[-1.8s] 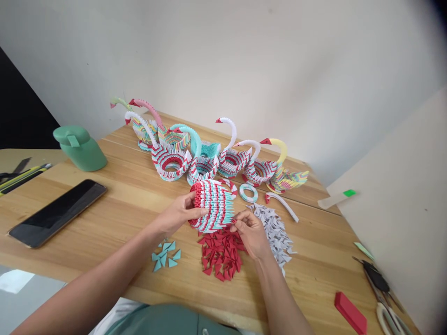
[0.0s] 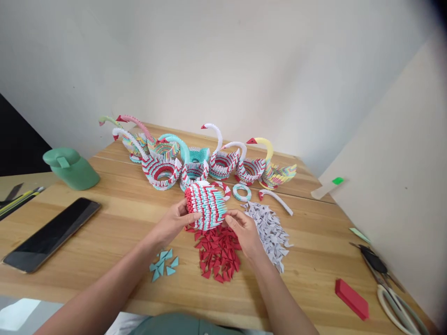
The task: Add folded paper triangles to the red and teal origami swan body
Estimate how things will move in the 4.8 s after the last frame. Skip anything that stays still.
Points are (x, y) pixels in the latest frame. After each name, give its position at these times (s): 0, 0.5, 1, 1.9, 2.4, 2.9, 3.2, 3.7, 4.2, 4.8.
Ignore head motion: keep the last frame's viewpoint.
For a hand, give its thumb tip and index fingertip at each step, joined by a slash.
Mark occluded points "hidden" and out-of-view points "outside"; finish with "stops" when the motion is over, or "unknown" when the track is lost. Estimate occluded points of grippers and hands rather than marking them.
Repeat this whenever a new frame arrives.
red, white and teal origami swan body: (205, 206) (206, 204) (199, 199) (172, 186) (177, 190) (186, 197) (187, 197) (187, 200) (188, 200) (196, 204)
red folded paper triangle: hidden hidden hidden hidden hidden hidden hidden (214, 207) (219, 209) (227, 208)
left hand: (201, 213)/(204, 201) (203, 216)/(204, 203) (193, 202)/(196, 194) (164, 188)/(170, 180) (167, 193)/(173, 186) (177, 199)/(182, 191) (178, 199)/(183, 191) (179, 201)/(184, 194) (180, 202)/(185, 194) (188, 212)/(193, 200)
right hand: (225, 216)/(224, 217) (223, 218)/(223, 219) (238, 209)/(226, 209) (189, 216)/(186, 212) (204, 216)/(199, 216) (214, 217)/(205, 216) (214, 217)/(208, 214) (217, 211)/(214, 207) (220, 211)/(218, 211) (231, 208)/(225, 205)

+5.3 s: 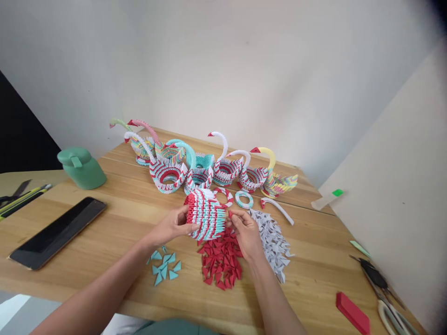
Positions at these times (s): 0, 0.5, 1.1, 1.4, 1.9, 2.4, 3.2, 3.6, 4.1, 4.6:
red, white and teal origami swan body: (206, 214) (206, 216) (207, 217) (206, 217) (206, 217) (205, 218) (205, 213) (206, 213) (204, 210) (196, 206)
red folded paper triangle: (230, 214) (229, 219) (229, 222) (228, 222) (228, 223) (227, 224) (226, 216) hidden hidden hidden
left hand: (200, 226)/(206, 210) (201, 229)/(208, 215) (201, 230)/(205, 220) (200, 230)/(204, 220) (202, 230)/(204, 221) (200, 231)/(200, 225) (204, 231)/(206, 223) (207, 228)/(204, 220) (209, 230)/(203, 226) (189, 206)/(193, 200)
right hand: (232, 215)/(230, 213) (231, 219)/(231, 219) (231, 222)/(233, 222) (231, 223)/(233, 221) (230, 223)/(232, 222) (227, 224)/(230, 223) (228, 217)/(225, 217) (227, 218)/(223, 218) (223, 219)/(222, 223) (239, 212)/(226, 212)

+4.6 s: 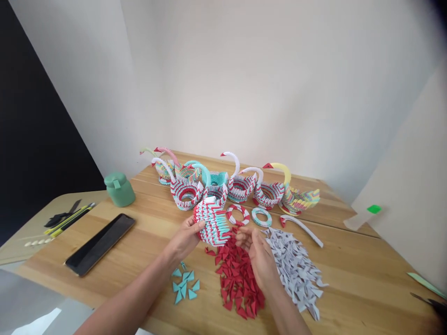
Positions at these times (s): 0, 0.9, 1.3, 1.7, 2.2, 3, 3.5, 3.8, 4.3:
red, white and teal origami swan body: (212, 222) (218, 229) (222, 230) (222, 230) (218, 227) (221, 226) (221, 227) (218, 222) (221, 225)
left hand: (206, 222)/(209, 217) (211, 227)/(215, 223) (221, 244)/(220, 237) (225, 251)/(220, 246) (204, 216)/(211, 216) (215, 231)/(218, 225) (216, 234)/(217, 231) (212, 231)/(213, 225) (213, 233)/(216, 226)
right hand: (255, 230)/(242, 229) (246, 233)/(236, 235) (241, 237)/(237, 237) (239, 237)/(237, 239) (247, 235)/(237, 227) (234, 242)/(227, 238) (234, 242)/(227, 238) (264, 227)/(250, 223) (265, 226)/(251, 224)

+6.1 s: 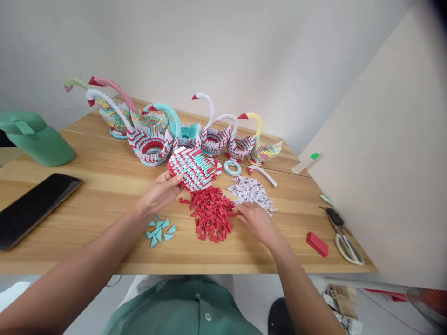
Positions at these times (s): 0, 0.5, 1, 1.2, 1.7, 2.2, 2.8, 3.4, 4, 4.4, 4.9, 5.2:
red, white and teal origami swan body: (192, 169) (197, 173) (197, 174) (196, 172) (199, 181) (199, 181) (200, 183) (199, 184) (198, 179) (198, 179) (193, 178) (194, 178)
red folded paper triangle: hidden hidden (232, 191) (232, 179) (227, 181) (223, 183) (225, 185) (222, 188) (221, 186) hidden hidden hidden
left hand: (185, 175)/(188, 167) (187, 179)/(190, 174) (189, 179)/(194, 174) (188, 177)/(193, 172) (190, 178)/(195, 178) (191, 178)/(195, 179) (191, 179)/(196, 181) (193, 177)/(198, 181) (196, 182)/(193, 186) (200, 185)/(197, 186) (192, 181)/(191, 180) (192, 182)/(192, 180)
right hand: (239, 214)/(236, 216) (243, 218)/(235, 216) (231, 193)/(227, 192) (229, 181)/(229, 180) (230, 178)/(227, 180) (229, 179)/(223, 182) (226, 184)/(226, 184) (225, 187)/(223, 188) (222, 183)/(218, 187) (218, 186)/(218, 191) (241, 193)/(236, 194) (239, 213)/(234, 216)

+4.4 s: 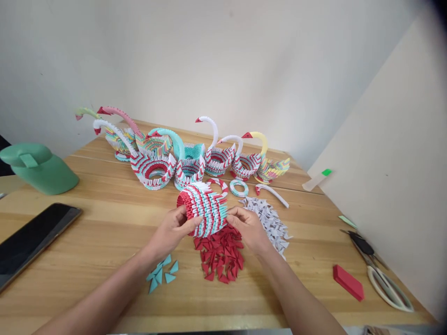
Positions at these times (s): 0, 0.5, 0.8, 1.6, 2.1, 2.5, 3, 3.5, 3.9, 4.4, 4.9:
red folded paper triangle: hidden hidden hidden hidden hidden (244, 249) (254, 254) (247, 244) (237, 217) (234, 221) (232, 218)
left hand: (205, 218)/(201, 217) (196, 212)/(195, 208) (196, 213)/(196, 209) (197, 213)/(197, 209) (197, 213)/(198, 209) (197, 214)/(198, 211) (198, 214)/(196, 214) (198, 214)/(198, 213) (197, 215)/(199, 214) (199, 217)/(202, 215) (199, 218)/(205, 214)
right hand: (225, 216)/(225, 221) (251, 223)/(246, 223) (249, 246)/(244, 248) (241, 260)/(238, 260) (238, 262)/(237, 265) (242, 254)/(242, 249) (257, 254)/(254, 249) (250, 243)/(249, 242) (240, 215)/(240, 214) (236, 220)/(237, 220) (235, 221)/(237, 219)

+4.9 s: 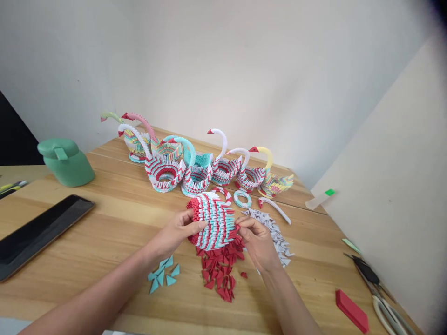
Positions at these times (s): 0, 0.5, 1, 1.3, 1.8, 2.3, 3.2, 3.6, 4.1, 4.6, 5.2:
red, white and teal origami swan body: (212, 221) (209, 218) (208, 215) (209, 212) (205, 213) (208, 214) (214, 226) stops
red folded paper triangle: (244, 274) (244, 274) (244, 274) (244, 274) (242, 277) (257, 257) (251, 236) (239, 226) (238, 228) (238, 227) (237, 231)
right hand: (239, 229)/(241, 227) (237, 225)/(235, 218) (232, 222)/(230, 224) (242, 222)/(236, 213) (244, 274)/(240, 278) (252, 257)/(254, 247) (253, 235)/(248, 235) (242, 227)/(240, 228) (241, 229)/(238, 230) stops

